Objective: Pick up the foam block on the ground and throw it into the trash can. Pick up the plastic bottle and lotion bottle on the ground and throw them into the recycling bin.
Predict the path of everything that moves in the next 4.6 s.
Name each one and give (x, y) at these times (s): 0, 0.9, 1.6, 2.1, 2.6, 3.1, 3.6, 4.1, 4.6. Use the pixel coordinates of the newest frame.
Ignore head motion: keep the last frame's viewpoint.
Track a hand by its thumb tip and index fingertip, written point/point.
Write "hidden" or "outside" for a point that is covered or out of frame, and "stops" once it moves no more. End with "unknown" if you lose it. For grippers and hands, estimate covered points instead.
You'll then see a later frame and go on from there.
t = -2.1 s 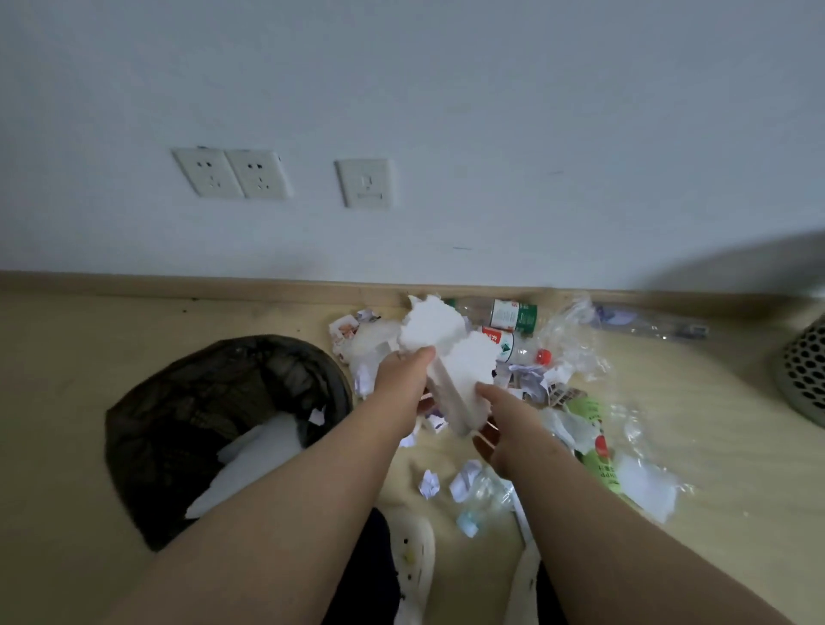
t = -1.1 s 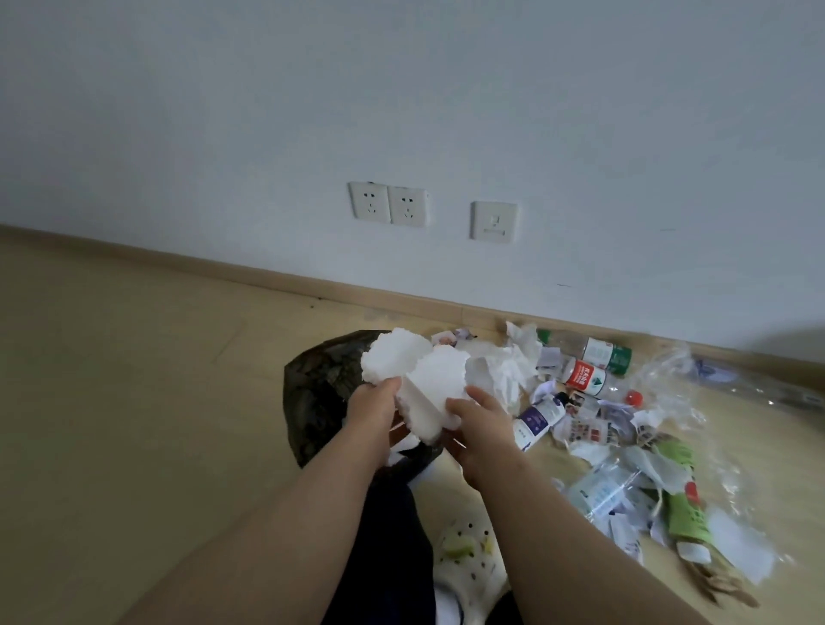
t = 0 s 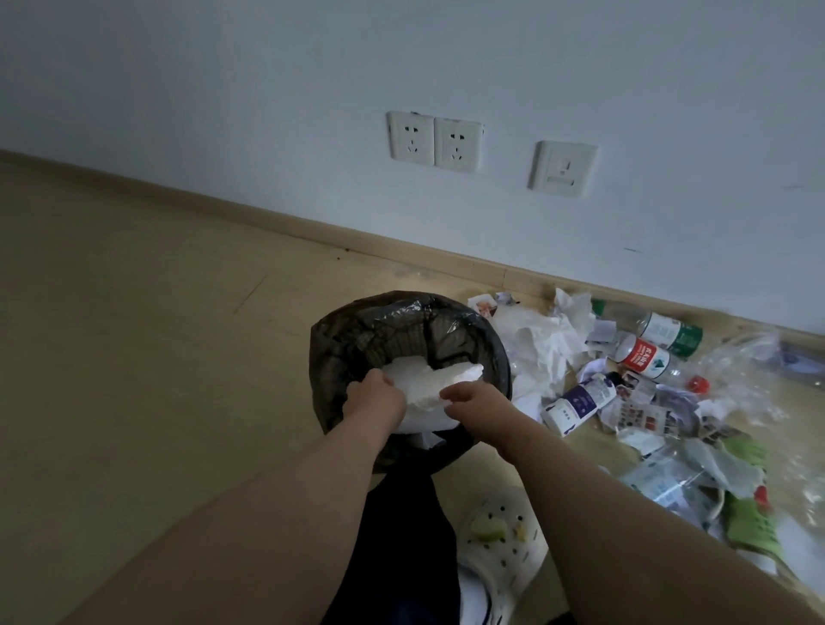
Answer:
white foam block: (445, 383) (455, 385) (460, 402) (431, 394) stops
purple and white lotion bottle: (580, 402) (580, 402) (580, 402) (580, 402) (580, 402) (580, 402) (596, 424) (605, 432) hidden
left hand: (384, 390)/(386, 380) (426, 399)/(432, 383) (442, 412)/(449, 395) (549, 395)/(560, 380) (664, 476)/(676, 476) (612, 435)/(615, 427) (591, 422)/(587, 411) (603, 442)/(594, 437) (772, 453)/(771, 455)
right hand: (450, 406)/(439, 390) (491, 405)/(483, 381) (487, 404)/(479, 395) (616, 470)/(605, 468) (739, 533)/(769, 542) (685, 506)/(677, 481) (647, 501)/(627, 450) (655, 498)/(638, 452) outside

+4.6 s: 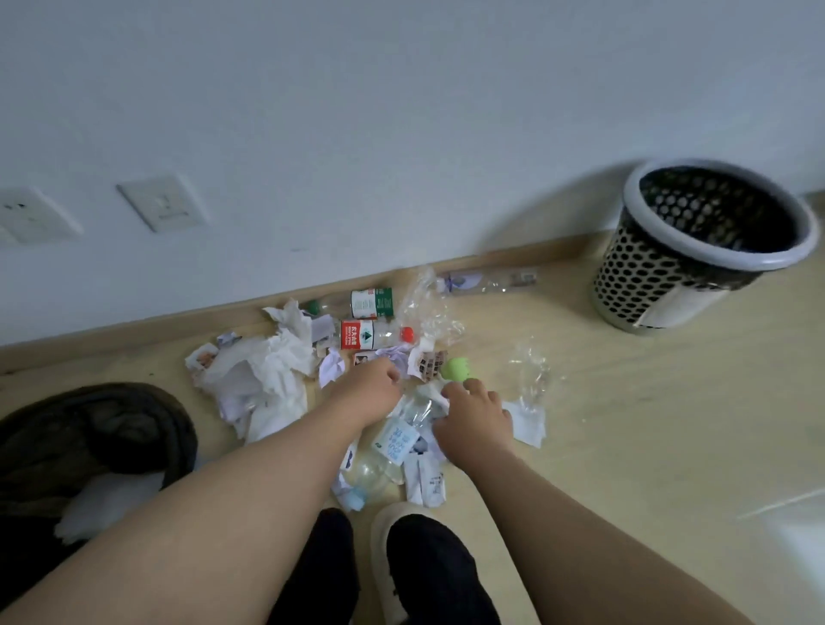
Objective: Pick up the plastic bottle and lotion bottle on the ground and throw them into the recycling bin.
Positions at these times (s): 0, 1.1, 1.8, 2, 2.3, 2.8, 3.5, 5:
perforated bin with grey rim: (696, 245) (696, 245) (707, 237) (700, 255) (633, 316) (579, 349) stops
clear plastic wrap: (531, 367) (531, 367) (531, 367) (531, 367) (531, 367) (531, 367) (531, 367) (142, 457)
left hand: (395, 381)/(403, 381) (725, 287)/(719, 285) (620, 280)/(625, 265) (594, 291)/(598, 275) (536, 345)/(538, 331) (515, 430)/(519, 421) (595, 524)/(599, 528) (49, 535)/(24, 510)
right hand: (448, 415)/(442, 385) (807, 332)/(787, 313) (694, 267)/(683, 253) (658, 289)/(648, 283) (601, 343)/(587, 337) (628, 417)/(620, 385) (680, 554)/(732, 528) (172, 528)/(186, 496)

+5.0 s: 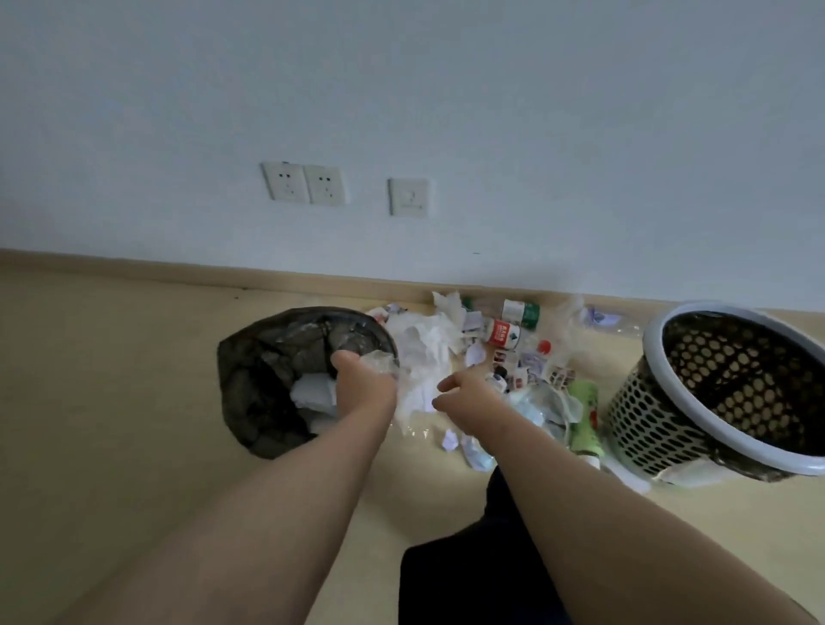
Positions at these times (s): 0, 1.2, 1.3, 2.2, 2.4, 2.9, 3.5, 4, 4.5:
purple and white lotion bottle: (481, 399) (481, 399) (481, 399) (491, 397) (492, 393) (538, 345) (681, 342) (687, 318) (684, 317)
clear plastic bottle with light blue cap: (496, 432) (496, 432) (496, 432) (524, 426) (529, 400) (581, 355) (784, 363) (705, 373) (669, 396)
clear plastic wrap: (374, 363) (333, 370) stops
left hand: (373, 375)/(355, 359) (472, 393)/(474, 386) (482, 408)/(483, 397) (500, 419)/(486, 416) (505, 409)/(492, 415) (553, 368)/(536, 368) (711, 371)/(685, 370) (699, 337)/(672, 334) (686, 334)/(664, 325)
right hand: (436, 398)/(435, 386) (538, 424)/(532, 434) (551, 437)/(543, 440) (496, 421)/(500, 441) (509, 392)/(512, 423) (567, 369)/(572, 389) (765, 387)/(774, 405) (738, 370)/(752, 363) (690, 387)/(671, 377)

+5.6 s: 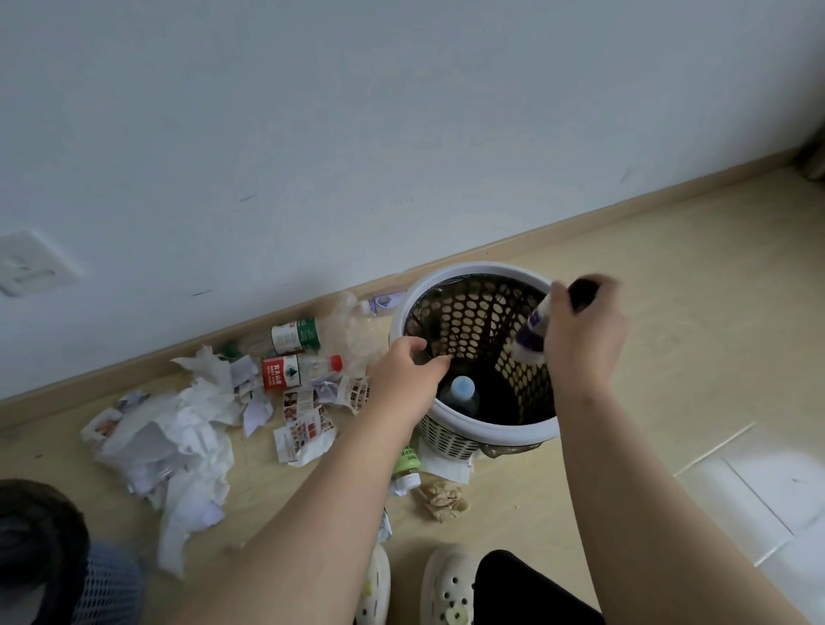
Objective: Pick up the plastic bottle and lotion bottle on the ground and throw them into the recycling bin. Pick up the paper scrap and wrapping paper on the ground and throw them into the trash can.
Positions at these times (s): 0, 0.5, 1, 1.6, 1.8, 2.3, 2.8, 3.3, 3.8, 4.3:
purple and white lotion bottle: (541, 327) (490, 413) hidden hidden hidden hidden hidden hidden hidden hidden
left hand: (446, 350)/(427, 333) (422, 376)/(421, 374) (420, 378)/(423, 378) (346, 459)/(363, 455) (340, 464)/(355, 468) (352, 455)/(360, 456) (365, 530)/(348, 486) (353, 509)/(342, 493) (304, 468)/(303, 462) (360, 522)/(348, 488)
right hand: (565, 278)/(579, 279) (502, 403)/(494, 390) (508, 376)/(496, 370) (386, 496)/(382, 483) (400, 486)/(399, 474) (390, 472)/(396, 473) (425, 523)/(431, 485) (387, 492)/(405, 503) (361, 466)/(359, 442) (368, 487)/(367, 469)

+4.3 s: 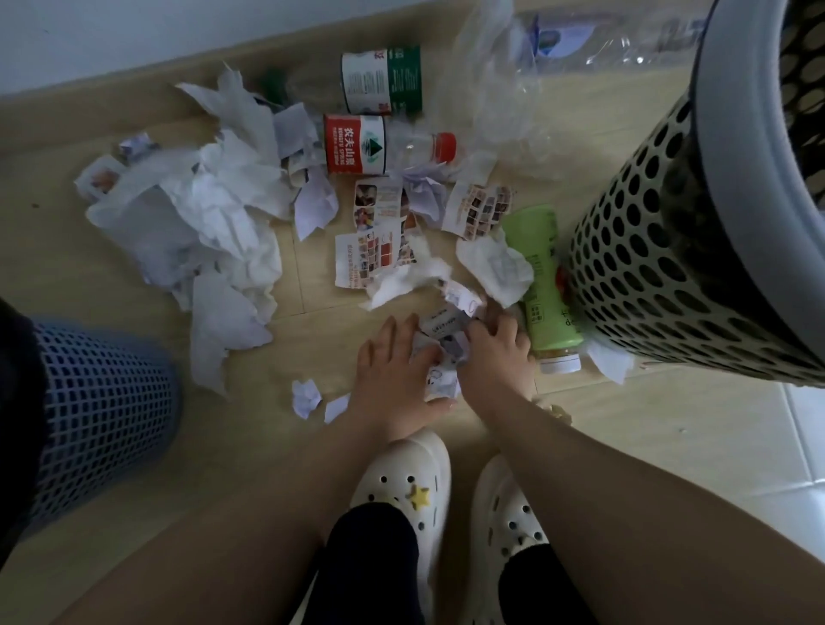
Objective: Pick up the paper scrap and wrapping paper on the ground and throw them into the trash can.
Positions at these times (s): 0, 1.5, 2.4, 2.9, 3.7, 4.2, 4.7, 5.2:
white paper scrap with drawings: (443, 332) (421, 314) outside hidden hidden hidden hidden hidden
colorful printed wrapping paper scraps: (380, 255) (380, 255) (380, 255) (380, 255) (380, 255) (380, 255) (380, 255) (414, 262)
left hand: (452, 394)/(438, 343) (303, 366)/(326, 297) outside unknown
right hand: (470, 352)/(469, 325) (529, 371)/(584, 198) unknown

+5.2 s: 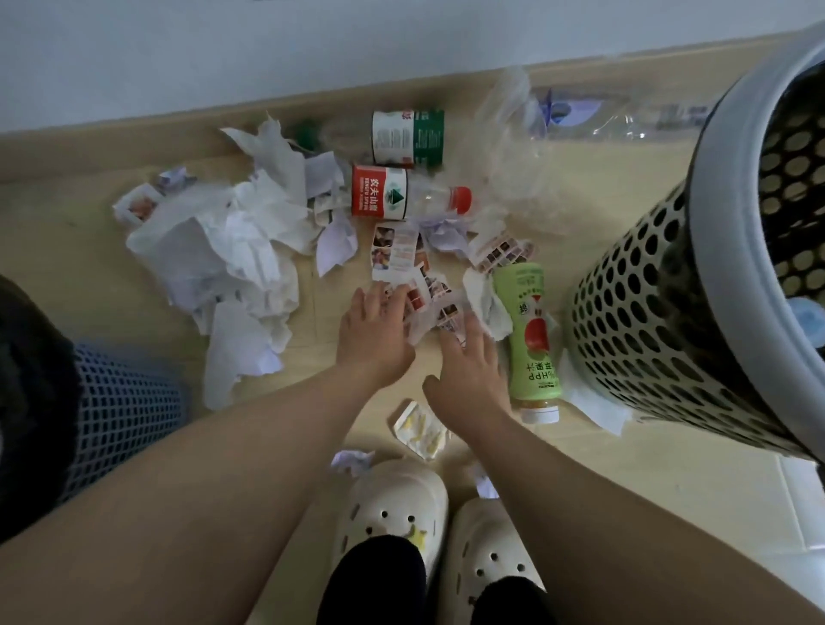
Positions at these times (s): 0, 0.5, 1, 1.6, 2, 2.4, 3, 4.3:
colorful printed wrapping paper scraps: (425, 304) (428, 338) (424, 338) (408, 342) (418, 356) (409, 365) (374, 332) (393, 257)
white tissue piece: (487, 304) (482, 329) (456, 330) (420, 332) (426, 321) (418, 334) (455, 314) (473, 324)
left hand: (406, 338)/(399, 281) (425, 372)/(417, 323) (427, 359)/(405, 340) (367, 344)/(384, 328) (409, 318)/(426, 323) (378, 309)/(410, 325) (344, 287)/(365, 296) (401, 257)/(390, 257)
right hand: (439, 375)/(437, 320) (452, 389)/(445, 342) (425, 385)/(411, 350) (464, 331)/(462, 337) (431, 334)/(434, 335) (445, 365)/(428, 348) (474, 333)/(487, 308) (506, 267)/(501, 253)

